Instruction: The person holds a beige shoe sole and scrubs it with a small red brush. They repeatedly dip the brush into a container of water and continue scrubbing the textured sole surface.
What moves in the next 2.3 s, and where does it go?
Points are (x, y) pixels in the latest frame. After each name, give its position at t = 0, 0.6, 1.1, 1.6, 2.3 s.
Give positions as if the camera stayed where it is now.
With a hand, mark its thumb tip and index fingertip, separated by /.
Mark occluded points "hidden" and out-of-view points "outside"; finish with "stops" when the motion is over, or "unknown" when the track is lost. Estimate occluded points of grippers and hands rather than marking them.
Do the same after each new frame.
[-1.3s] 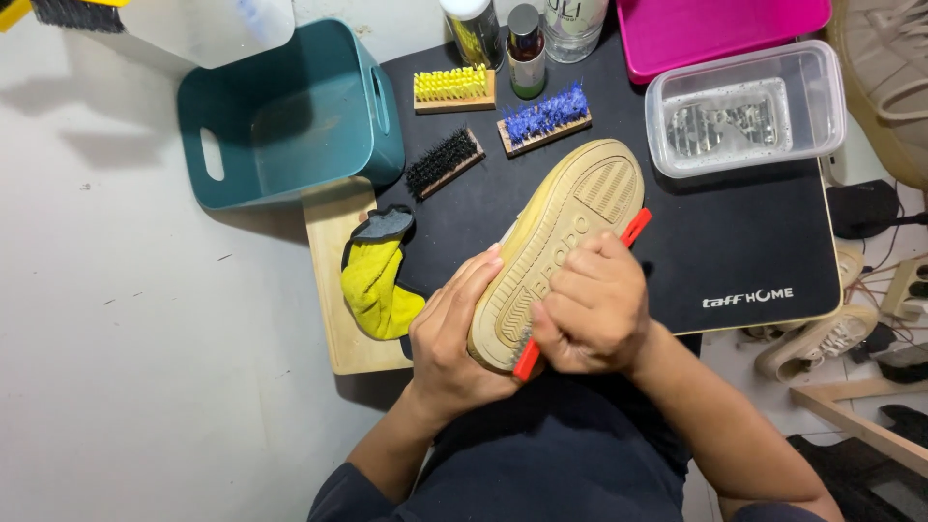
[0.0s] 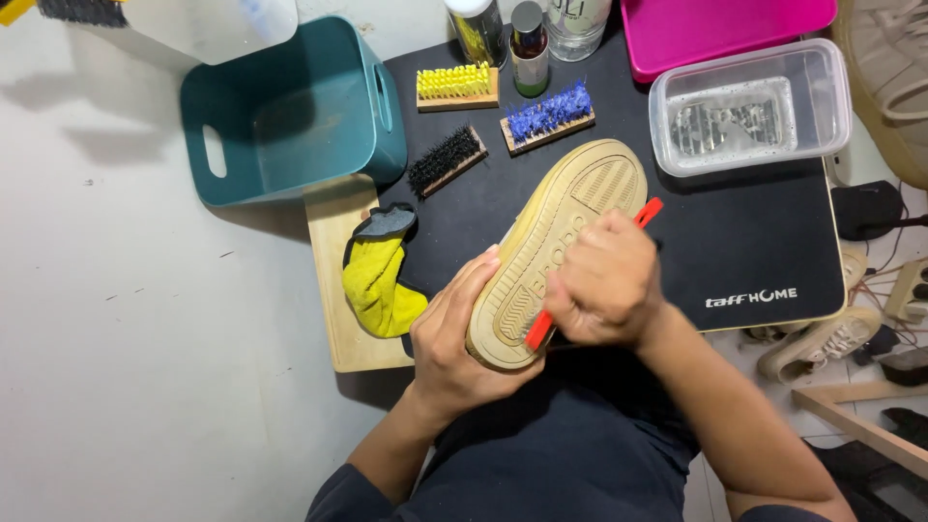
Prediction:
beige shoe: (557, 251) (558, 253) (557, 252) (556, 259) (524, 265)
small red brush: (594, 274) (600, 275) (609, 270) (660, 274) (663, 298)
left hand: (553, 342)/(499, 266) (553, 342)/(499, 266) (554, 337)/(501, 263) (541, 352)/(500, 286) (514, 352)/(455, 286)
right hand: (547, 278)/(575, 296) (548, 278)/(580, 302) (552, 268)/(586, 292) (633, 244)/(650, 300) (625, 264)/(648, 309)

